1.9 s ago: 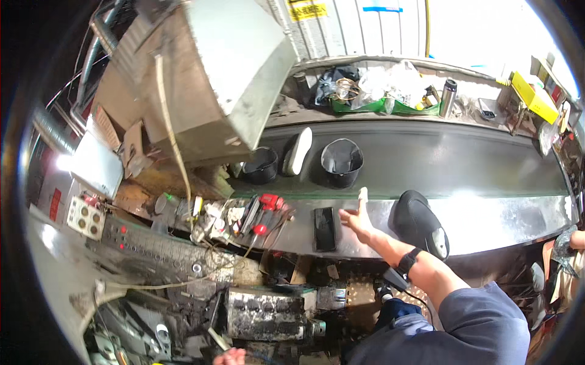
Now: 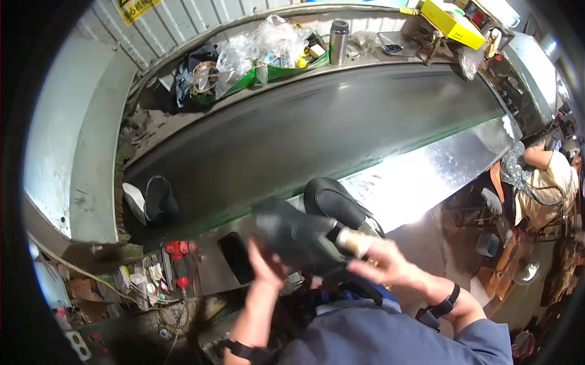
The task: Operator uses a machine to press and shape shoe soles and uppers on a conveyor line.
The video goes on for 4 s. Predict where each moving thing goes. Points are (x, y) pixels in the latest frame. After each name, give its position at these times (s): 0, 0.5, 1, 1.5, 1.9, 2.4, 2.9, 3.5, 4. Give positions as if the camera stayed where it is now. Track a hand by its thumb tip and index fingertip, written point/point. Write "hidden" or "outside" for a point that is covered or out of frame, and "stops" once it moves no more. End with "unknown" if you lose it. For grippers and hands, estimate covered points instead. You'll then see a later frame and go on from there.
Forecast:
black leather shoe upper: (297, 237) (296, 230) (309, 251) (277, 282) outside outside outside outside outside
green shoe last with white insole: (329, 248) (318, 254) (339, 269) (328, 302) outside outside outside outside outside
left hand: (270, 238)/(295, 233) (266, 202)/(264, 209) (289, 227)/(270, 230) (244, 251)/(232, 258) outside outside outside outside outside
right hand: (354, 264)/(351, 249) (317, 272)/(327, 236) (346, 284)/(338, 250) (294, 264)/(290, 242) (253, 360)/(242, 346) outside outside outside outside

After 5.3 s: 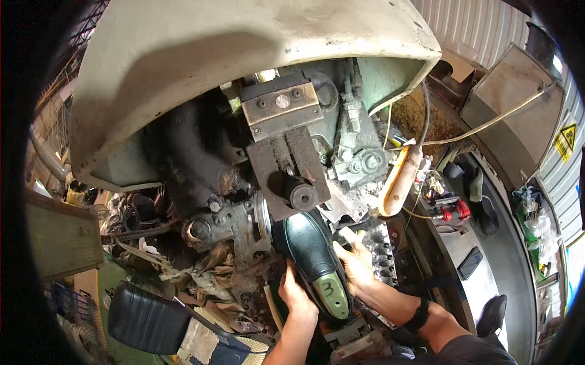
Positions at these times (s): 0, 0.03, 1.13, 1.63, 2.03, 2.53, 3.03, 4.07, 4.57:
black leather shoe upper: (486, 215) (486, 215) (486, 215) (486, 215) (486, 215) (486, 215) (486, 215) (486, 215) (504, 287)
green shoe last with white insole: (476, 185) (476, 185) (476, 185) (476, 185) (476, 185) (476, 185) (476, 185) (476, 185) (496, 205)
black shoe on green last: hidden hidden hidden hidden hidden hidden (326, 353) (521, 344) (521, 344)
left hand: (285, 262)/(300, 255) (285, 262)/(300, 255) (280, 259)/(294, 251) (265, 303)/(255, 301) (300, 343)/(301, 336) outside/(321, 357) outside/(331, 358) (485, 263)/(489, 246) (498, 232)/(496, 213)
right hand: (335, 244)/(343, 233) (335, 244)/(343, 233) (330, 237)/(334, 232) (375, 253)/(388, 239) (388, 241)/(396, 229) (405, 233)/(404, 229) outside (509, 319)/(514, 321) (507, 298)/(506, 304)

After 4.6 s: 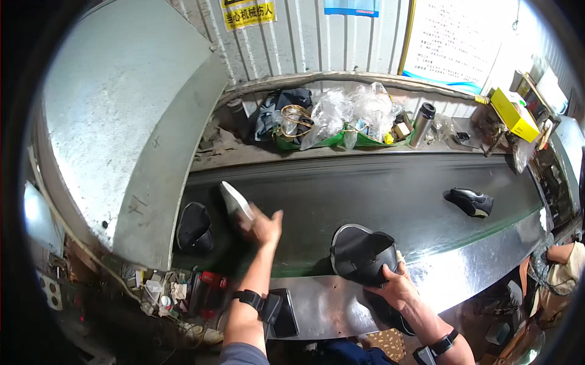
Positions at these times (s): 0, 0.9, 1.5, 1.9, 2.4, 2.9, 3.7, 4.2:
black leather shoe upper: (363, 255) (347, 305) (341, 308) (347, 322) (328, 344) outside outside outside
green shoe last with white insole: (238, 206) (374, 324) (365, 331) (375, 344) outside outside hidden hidden
left hand: (281, 215)/(253, 204) (312, 294)/(332, 292) (316, 277)/(311, 280) (340, 294)/(322, 292) (304, 329)/(290, 326) unknown
right hand: (383, 268)/(394, 252) (395, 330)/(391, 314) (358, 348)/(376, 316) (370, 357)/(380, 328) (349, 341)/(347, 324) outside unknown

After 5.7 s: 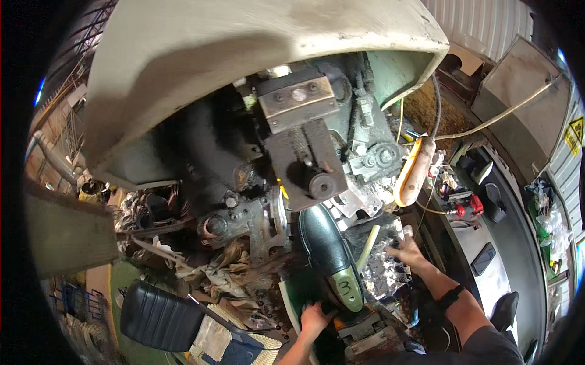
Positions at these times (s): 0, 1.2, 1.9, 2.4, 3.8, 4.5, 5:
black leather shoe upper: hidden (479, 361) outside hidden hidden hidden hidden
black loafer upper with yellow sticker: (504, 311) (504, 311) (495, 324) (471, 323) hidden hidden (85, 341)
left hand: (335, 309)/(325, 299) (451, 326)/(443, 309) (486, 347)/(475, 334) outside/(439, 347) unknown
right hand: (398, 246)/(406, 232) outside/(471, 339) unknown

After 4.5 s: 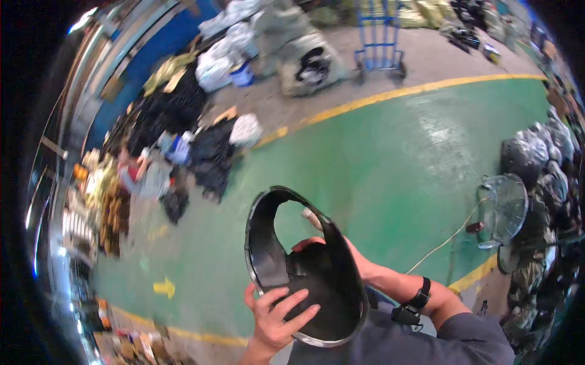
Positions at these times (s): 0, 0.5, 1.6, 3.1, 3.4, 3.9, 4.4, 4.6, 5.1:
black loafer upper with yellow sticker: (306, 269) (428, 91) (521, 72) (562, 101) (565, 106) (576, 118) hidden hidden hidden
left hand: (307, 319)/(316, 310) (413, 96)/(424, 97) (505, 58)/(504, 61) (531, 72)/(530, 72) (543, 72)/(542, 72) (563, 94)/(563, 94) unknown
right hand: (319, 264)/(310, 219) (441, 87)/(449, 85) (527, 80)/(527, 83) (564, 102)/(566, 109) (568, 105)/(569, 112) unknown

